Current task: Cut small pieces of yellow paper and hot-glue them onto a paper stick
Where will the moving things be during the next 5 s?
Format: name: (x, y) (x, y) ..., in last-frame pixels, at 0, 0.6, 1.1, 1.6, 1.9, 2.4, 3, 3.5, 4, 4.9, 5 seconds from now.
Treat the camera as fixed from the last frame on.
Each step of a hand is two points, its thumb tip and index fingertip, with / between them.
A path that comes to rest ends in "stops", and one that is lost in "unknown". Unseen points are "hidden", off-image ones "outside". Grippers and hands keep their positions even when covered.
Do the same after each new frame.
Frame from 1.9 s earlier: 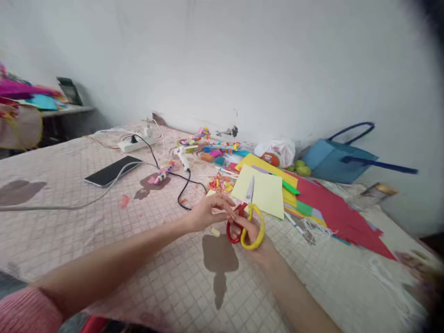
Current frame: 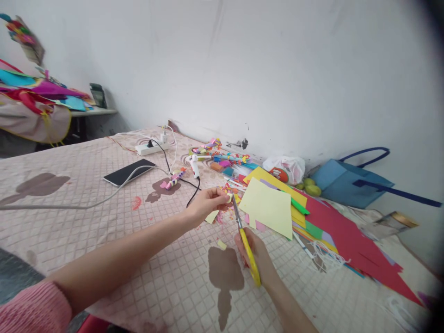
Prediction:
scissors with yellow and red handles: (243, 237) (243, 236) (243, 236) (243, 236) (243, 235) (243, 235) (249, 233) (257, 229) (261, 228) (247, 235) (247, 236)
small yellow paper piece: (230, 196) (229, 197) (229, 195) (229, 195) (229, 195) (229, 195) (231, 200) (237, 233) (239, 230) (230, 195) (230, 196)
left hand: (233, 197)/(227, 199) (233, 198)/(227, 200) (233, 198)/(227, 200) (232, 197)/(227, 198) (232, 196)/(227, 198) (231, 196)/(226, 198) (234, 201)/(229, 203) (242, 237)/(234, 235) (244, 232)/(236, 233) (232, 196)/(226, 199) (232, 197)/(226, 199)
right hand: (233, 237)/(241, 245) (232, 238)/(240, 246) (233, 236)/(241, 247) (233, 236)/(241, 246) (233, 235)/(242, 246) (233, 237)/(243, 246) (242, 229)/(241, 241) (239, 232)/(247, 233) (244, 228)/(251, 232) (236, 237)/(242, 244) (235, 238)/(242, 244)

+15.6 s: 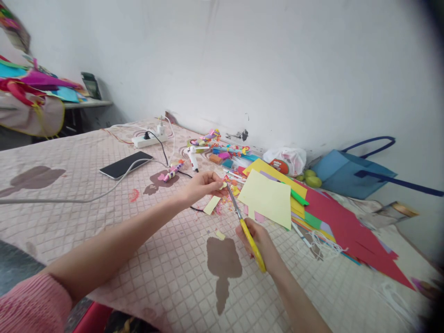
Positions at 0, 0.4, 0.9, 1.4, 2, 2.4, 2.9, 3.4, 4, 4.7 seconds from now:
scissors with yellow and red handles: (244, 226) (253, 220) (261, 216) (258, 216) (260, 215) (256, 216) stops
small yellow paper piece: (224, 184) (230, 199) (238, 222) (240, 226) (239, 218) (238, 221) (218, 188) hidden hidden hidden
small yellow paper piece: (220, 235) (220, 235) (220, 235) (220, 235) (220, 235) (220, 235) (220, 235) (220, 235) (230, 220) (236, 223)
left hand: (226, 184)/(221, 186) (234, 199)/(227, 200) (243, 218)/(235, 218) (245, 236)/(237, 224) (241, 219)/(235, 215) (243, 222)/(233, 224) (220, 192)/(216, 196) (220, 202)/(221, 202) (234, 221)/(229, 220) (242, 228)/(233, 227)
right hand: (234, 228)/(241, 237) (242, 219)/(245, 229) (242, 218)/(250, 223) (240, 218)/(250, 222) (242, 219)/(249, 220) (239, 221)/(246, 222) (240, 221)/(247, 221) (240, 220)/(247, 221) (242, 217)/(246, 221) (239, 221)/(245, 223)

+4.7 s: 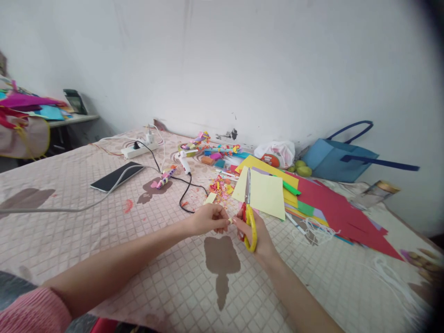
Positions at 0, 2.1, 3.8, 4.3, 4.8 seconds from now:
scissors with yellow and red handles: (248, 212) hidden hidden hidden (235, 223)
small yellow paper piece: (230, 220) (217, 190) stops
left hand: (235, 224)/(228, 225) (219, 190)/(215, 194) stops

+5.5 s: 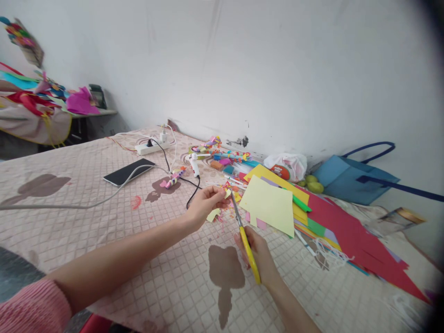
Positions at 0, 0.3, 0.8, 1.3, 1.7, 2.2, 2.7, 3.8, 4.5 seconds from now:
scissors with yellow and red handles: (243, 234) (243, 232) (262, 223) (258, 231) (258, 226) (254, 230) (244, 235) stops
small yellow paper piece: (228, 193) (227, 192) (241, 228) (242, 228) (239, 229) (233, 205) (229, 195) stops
left hand: (228, 193)/(224, 196) (227, 191)/(223, 195) (242, 226)/(235, 227) (242, 230)/(241, 230) (244, 235)/(239, 226) (237, 209)/(230, 213) (233, 197)/(226, 201) stops
right hand: (233, 235)/(241, 244) (233, 234)/(242, 244) (244, 227)/(250, 229) (245, 228)/(247, 233) (241, 228)/(247, 230) (243, 227)/(246, 237) (235, 234)/(241, 243) stops

